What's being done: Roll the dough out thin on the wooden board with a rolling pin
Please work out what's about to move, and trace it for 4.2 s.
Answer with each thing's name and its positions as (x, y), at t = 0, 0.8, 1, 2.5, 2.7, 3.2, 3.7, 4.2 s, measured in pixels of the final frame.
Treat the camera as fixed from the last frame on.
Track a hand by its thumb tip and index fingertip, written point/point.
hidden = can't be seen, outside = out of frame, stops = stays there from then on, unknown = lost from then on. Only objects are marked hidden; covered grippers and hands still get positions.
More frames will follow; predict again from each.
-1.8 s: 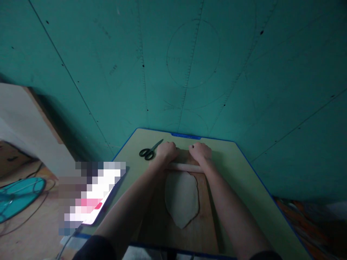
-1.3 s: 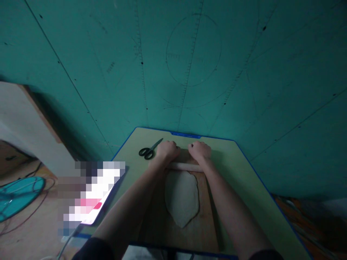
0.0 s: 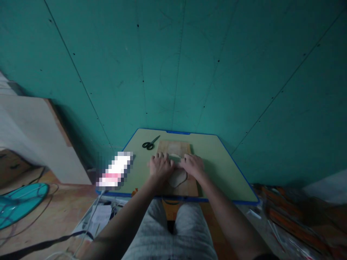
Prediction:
wooden rolling pin: (171, 165) (170, 170) (171, 170) (171, 183) (172, 181) (173, 170) (174, 165) (173, 167)
left hand: (171, 160)/(167, 159) (164, 164)/(163, 163) (166, 163)/(164, 161) (166, 178)/(162, 167) (167, 174)/(165, 170) (167, 160)/(163, 159) (167, 151)/(164, 155) (166, 154)/(162, 158)
right hand: (184, 158)/(184, 161) (184, 173)/(184, 165) (183, 160)/(185, 155) (178, 176)/(178, 168) (184, 172)/(183, 167) (185, 157)/(186, 160) (185, 148)/(187, 151) (182, 153)/(183, 157)

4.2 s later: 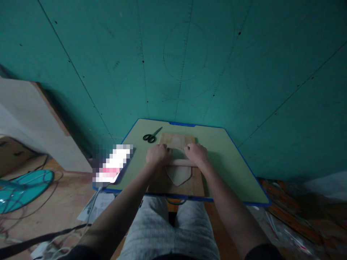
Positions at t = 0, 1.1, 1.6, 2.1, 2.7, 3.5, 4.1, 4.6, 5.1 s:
wooden rolling pin: (176, 162) (176, 162) (176, 158) (177, 156) (177, 154) (176, 160) (179, 158) (210, 147) (223, 152)
left hand: (169, 148)/(164, 152) (169, 151)/(164, 154) (170, 143)/(166, 147) (170, 140)/(166, 144) (171, 137)/(167, 140) (169, 151)/(165, 149) (174, 144)/(172, 142) (166, 152)/(163, 152) unknown
right hand: (186, 147)/(187, 151) (191, 153)/(191, 158) (189, 147)/(191, 151) (185, 147)/(187, 151) (186, 144)/(187, 149) (187, 153)/(188, 157) (182, 160)/(189, 160) (211, 153)/(211, 163) (228, 160)/(221, 171)

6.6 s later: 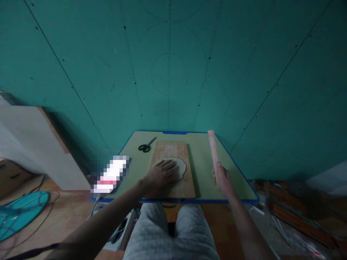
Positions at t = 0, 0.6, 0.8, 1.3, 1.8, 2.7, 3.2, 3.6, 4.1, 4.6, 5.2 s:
wooden rolling pin: (215, 155) (213, 155) (192, 163) (170, 177) (172, 175) (170, 163) (171, 161) (171, 160) (169, 164) (168, 170) (170, 178)
left hand: (176, 180)/(179, 169) (182, 186)/(186, 184) (156, 163)/(159, 159) (155, 172)/(155, 174) (162, 166)/(161, 166) (166, 145)/(164, 147) (165, 141)/(164, 142) (165, 142)/(164, 142) (167, 147)/(163, 147) (167, 159)/(162, 154) (169, 172)/(164, 166)
right hand: (219, 163)/(214, 174) (216, 164)/(213, 175) (200, 168)/(201, 176) (182, 168)/(183, 171) (183, 165)/(183, 163) (181, 145)/(182, 146) (181, 139)/(182, 140) (180, 140)/(180, 141) (179, 146)/(178, 146) (178, 158)/(177, 155) (178, 171)/(177, 165)

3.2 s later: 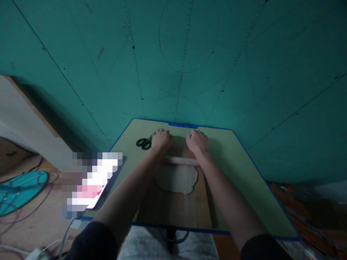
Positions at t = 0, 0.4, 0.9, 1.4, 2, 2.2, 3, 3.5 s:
wooden rolling pin: (176, 160) (175, 160) (173, 166) (172, 175) (174, 187) (175, 190) (173, 173) (174, 169)
left hand: (170, 135)/(168, 136) (170, 137)/(167, 136) (172, 145)/(167, 143) (171, 161)/(165, 153) (173, 182)/(167, 171) (174, 186)/(168, 173) (169, 162)/(168, 163) (175, 155)/(170, 155)
right hand: (190, 135)/(190, 136) (188, 136)/(189, 137) (187, 144)/(186, 144) (186, 161)/(184, 155) (185, 181)/(184, 171) (185, 185)/(184, 177) (183, 163)/(184, 161) (184, 154)/(184, 156)

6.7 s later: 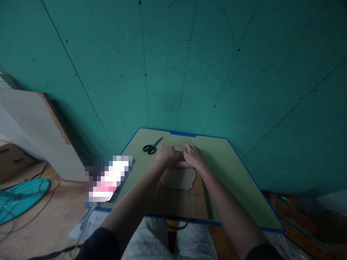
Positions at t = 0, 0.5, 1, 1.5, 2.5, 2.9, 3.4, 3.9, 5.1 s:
wooden rolling pin: (177, 164) (179, 174) (175, 185) (162, 174) (160, 165) (155, 161) (159, 162) (170, 183) (167, 170)
flat pale dough: (178, 176) (178, 176) (178, 176) (178, 176) (174, 173) (174, 175) (178, 190) stops
left hand: (176, 151)/(172, 151) (175, 176)/(173, 175) (182, 201)/(177, 181) (167, 184)/(163, 171) (152, 181)/(154, 173) (151, 180)/(152, 172) (153, 182)/(154, 173) (154, 195)/(161, 184) (177, 157)/(174, 156)
right hand: (185, 150)/(185, 150) (186, 165)/(185, 159) (176, 170)/(173, 162) (164, 161)/(160, 156) (178, 156)/(173, 147) (179, 176)/(177, 167) (188, 212)/(185, 196) (193, 204)/(187, 192) (187, 162)/(185, 157)

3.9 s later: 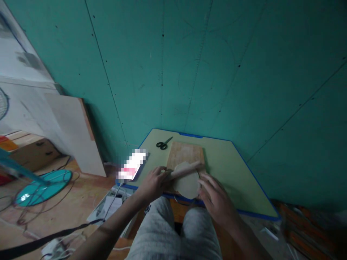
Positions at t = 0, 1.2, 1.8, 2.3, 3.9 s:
wooden rolling pin: (180, 173) (177, 164) (177, 164) (182, 170) (183, 173)
left hand: (167, 181)/(173, 173) (186, 152)/(184, 153) (187, 156)/(182, 152) (188, 168)/(188, 165) (190, 166)/(195, 164)
right hand: (200, 189)/(195, 180) (194, 158)/(193, 154) (194, 160)/(194, 154) (194, 192)/(195, 174) unknown

